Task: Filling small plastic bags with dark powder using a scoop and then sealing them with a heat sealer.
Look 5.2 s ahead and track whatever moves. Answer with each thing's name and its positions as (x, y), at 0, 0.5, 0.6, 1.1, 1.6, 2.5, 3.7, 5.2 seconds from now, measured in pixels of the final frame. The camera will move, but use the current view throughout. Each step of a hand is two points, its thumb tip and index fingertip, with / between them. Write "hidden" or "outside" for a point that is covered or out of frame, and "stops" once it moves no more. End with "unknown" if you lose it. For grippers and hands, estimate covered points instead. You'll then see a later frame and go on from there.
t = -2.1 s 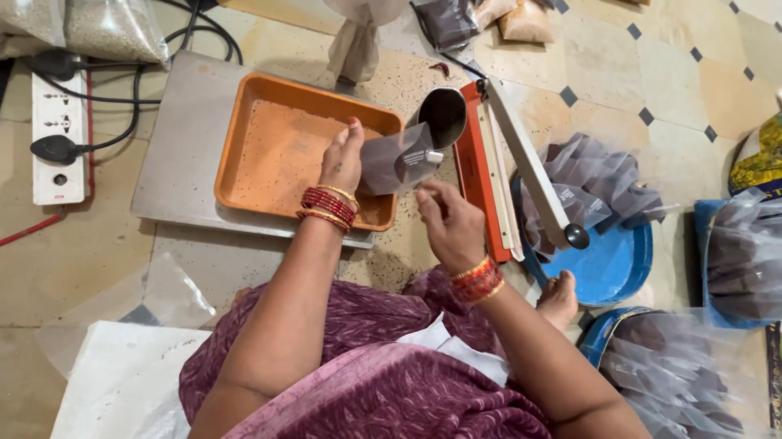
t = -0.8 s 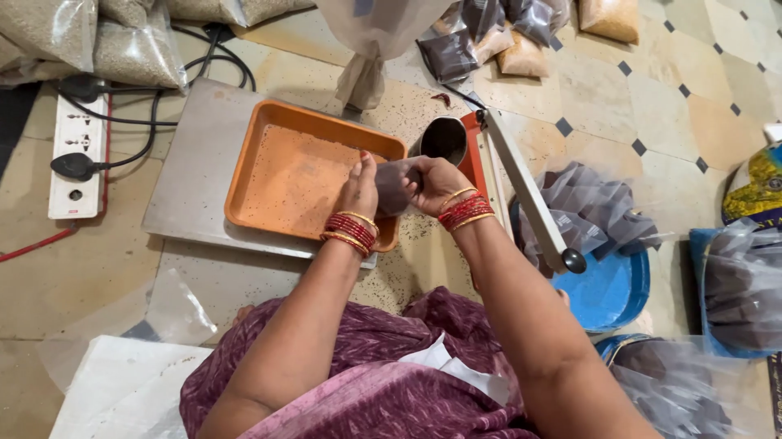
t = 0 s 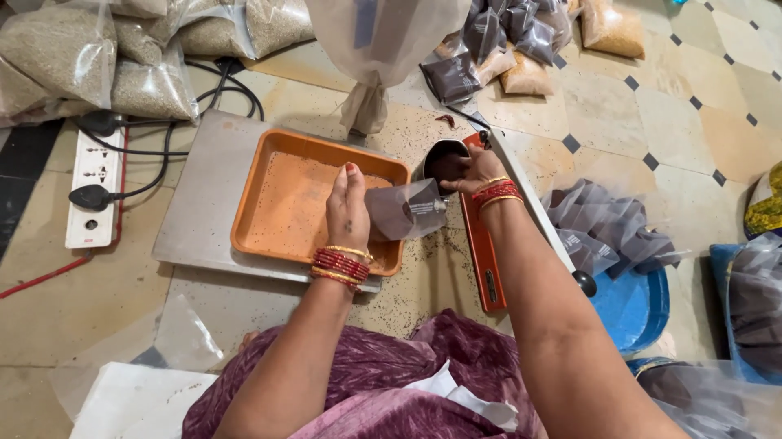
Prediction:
small plastic bag of dark powder: (401, 211) (396, 200) (399, 203) (425, 204) (458, 261) (468, 297) (480, 272) (515, 237)
left hand: (346, 164)/(346, 163) (425, 236)/(422, 216) (414, 234)/(411, 226) (447, 176)/(415, 189) (505, 221)/(466, 233) (430, 289)/(426, 283) (471, 268)/(451, 286) (506, 234)/(499, 229)
right hand: (470, 147)/(459, 151) (478, 245)/(470, 247) (470, 251)/(462, 256) (448, 274)/(450, 260) (436, 306)/(444, 308) (499, 310)/(499, 309) (508, 271)/(511, 277) (541, 303)/(540, 256)

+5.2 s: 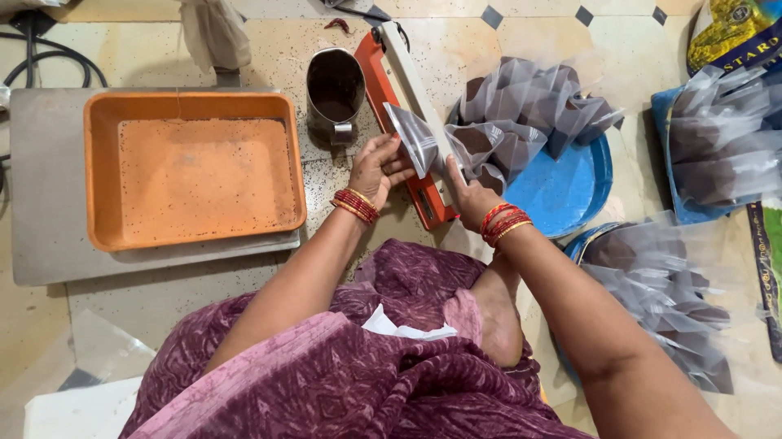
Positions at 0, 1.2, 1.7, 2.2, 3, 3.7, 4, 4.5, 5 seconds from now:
small plastic bag of dark powder: (413, 140) (401, 152) (413, 230) hidden hidden hidden hidden hidden hidden
small plastic bag of dark powder: (513, 146) (513, 146) (513, 146) (513, 146) (526, 149) (591, 178) (414, 190) (377, 164) (321, 152)
orange heat sealer with grey lever: (423, 104) (439, 103) stops
left hand: (398, 140)/(397, 135) (397, 165)/(385, 148) (388, 233)/(388, 215) (355, 196)/(355, 194) (364, 204)/(364, 202) (384, 203)/(387, 189) (389, 197)/(410, 173) (351, 173)/(381, 185) (271, 142)/(315, 135)
right hand: (464, 206)/(453, 154) (444, 219)/(455, 184) (429, 224)/(439, 242) unknown

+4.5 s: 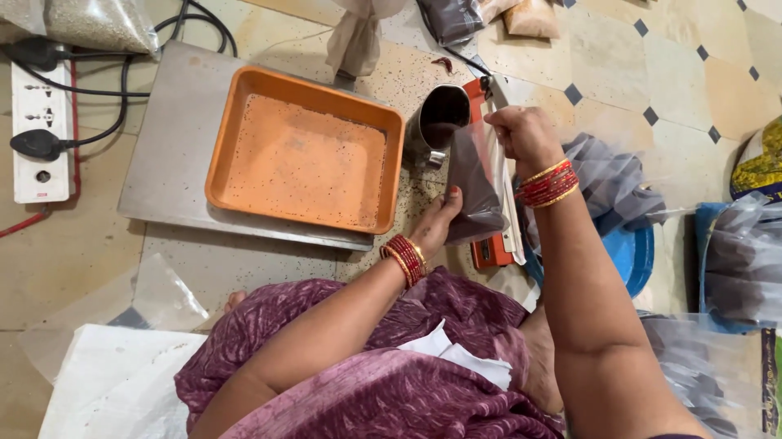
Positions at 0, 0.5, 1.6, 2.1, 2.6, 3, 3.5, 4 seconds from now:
small plastic bag of dark powder: (474, 189) (447, 165) (388, 152) (389, 153) (373, 151) (373, 151) (370, 151) (376, 148)
left hand: (455, 190)/(466, 209) (413, 145)/(432, 150) (332, 114)/(344, 119) (331, 109)/(340, 115) (313, 105)/(319, 105) (313, 106)/(317, 107) (321, 104)/(324, 102) (371, 197)/(340, 181)
right hand: (494, 114)/(499, 130) (481, 124)/(478, 155) (426, 207)/(409, 220) (440, 128)/(435, 124) (424, 110)/(423, 122) (458, 96)/(462, 97) (390, 125)/(381, 131) (433, 213)/(427, 213)

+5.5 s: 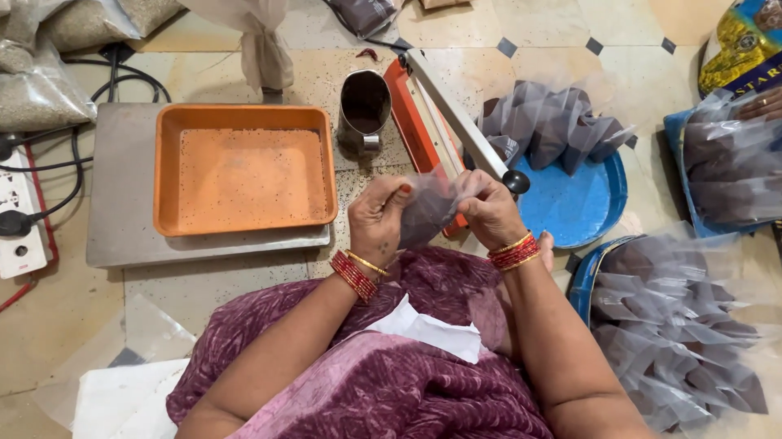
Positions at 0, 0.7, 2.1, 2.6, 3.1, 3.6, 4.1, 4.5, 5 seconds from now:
small plastic bag of dark powder: (428, 207) (428, 209) (427, 206) (417, 214) (406, 225) (428, 203) (428, 193) (426, 189) (427, 186)
orange heat sealer with grey lever: (459, 117) (459, 117) (459, 117) (459, 117) (459, 117) (459, 117) (459, 117) (445, 123) (438, 122)
left hand: (407, 188)/(414, 187) (409, 196)/(417, 191) (405, 198)/(414, 193) (389, 195)/(392, 196) (386, 200)/(386, 206) (413, 205)/(396, 210) (415, 187)/(411, 186) (419, 183)/(412, 177) (420, 180)/(406, 170)
right hand: (462, 204)/(466, 200) (460, 212)/(449, 186) (469, 202)/(465, 191) (450, 217)/(450, 212) (431, 240)/(434, 221) (452, 192)/(461, 200) (502, 179)/(493, 184) (480, 169)/(476, 160) (468, 164)/(469, 163)

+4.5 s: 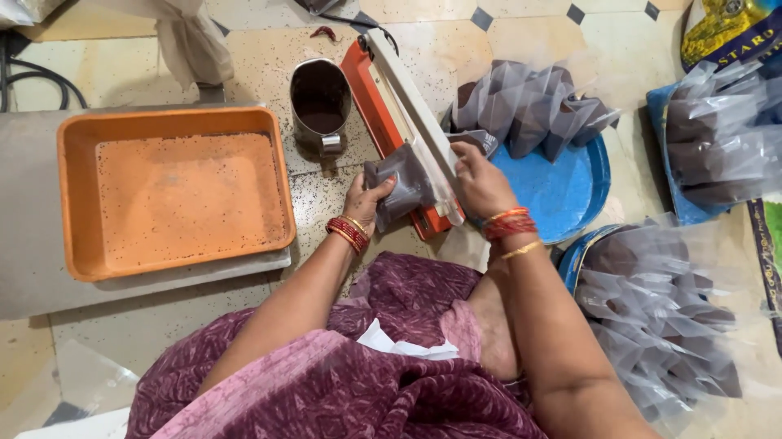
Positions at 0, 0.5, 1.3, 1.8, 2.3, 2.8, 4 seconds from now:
small plastic bag of dark powder: (401, 184) (402, 180) (405, 179) (413, 181) (420, 231) hidden hidden
small plastic bag of dark powder: (591, 119) (591, 119) (591, 119) (591, 119) (591, 119) (591, 119) (628, 129)
orange heat sealer with grey lever: (418, 110) (411, 108) (411, 107) (440, 113) (427, 104) stops
left hand: (393, 178)/(385, 170) (393, 176)/(378, 162) (400, 178)/(392, 166) (402, 184)/(391, 169) (406, 246)/(402, 216) (337, 221)/(338, 216) (354, 236)/(358, 220)
right hand: (460, 163)/(456, 151) (446, 157)/(448, 154) (459, 149)/(458, 151) (511, 171)/(509, 162) (433, 234)/(438, 221) unknown

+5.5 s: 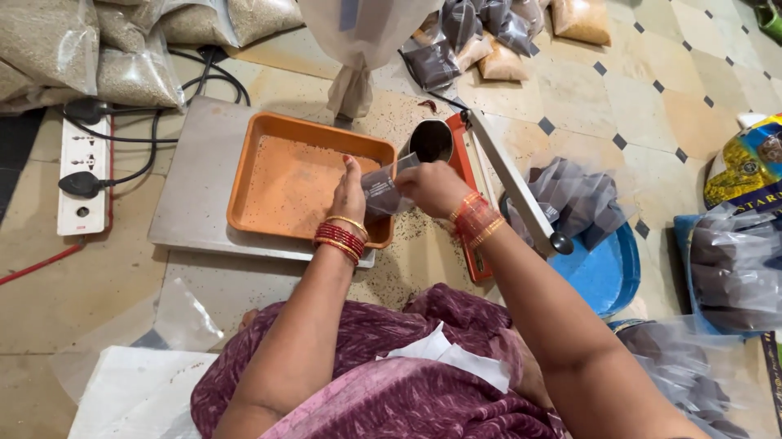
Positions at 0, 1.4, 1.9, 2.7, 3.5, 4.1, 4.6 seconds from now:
small plastic bag of dark powder: (386, 190) (381, 182) (391, 192) (508, 253) (476, 261) (489, 246) (493, 219)
left hand: (344, 157)/(354, 167) (345, 155)/(339, 156) (391, 202)/(388, 193) (477, 236)/(484, 235) (444, 234)/(446, 245) (454, 236)/(441, 235) (469, 217)/(455, 216)
right hand: (402, 185)/(398, 185) (455, 142)/(449, 143) (457, 232)/(451, 234) (492, 244)/(473, 225) (486, 259)/(483, 266) (490, 244)/(490, 246) (568, 235)/(554, 235)

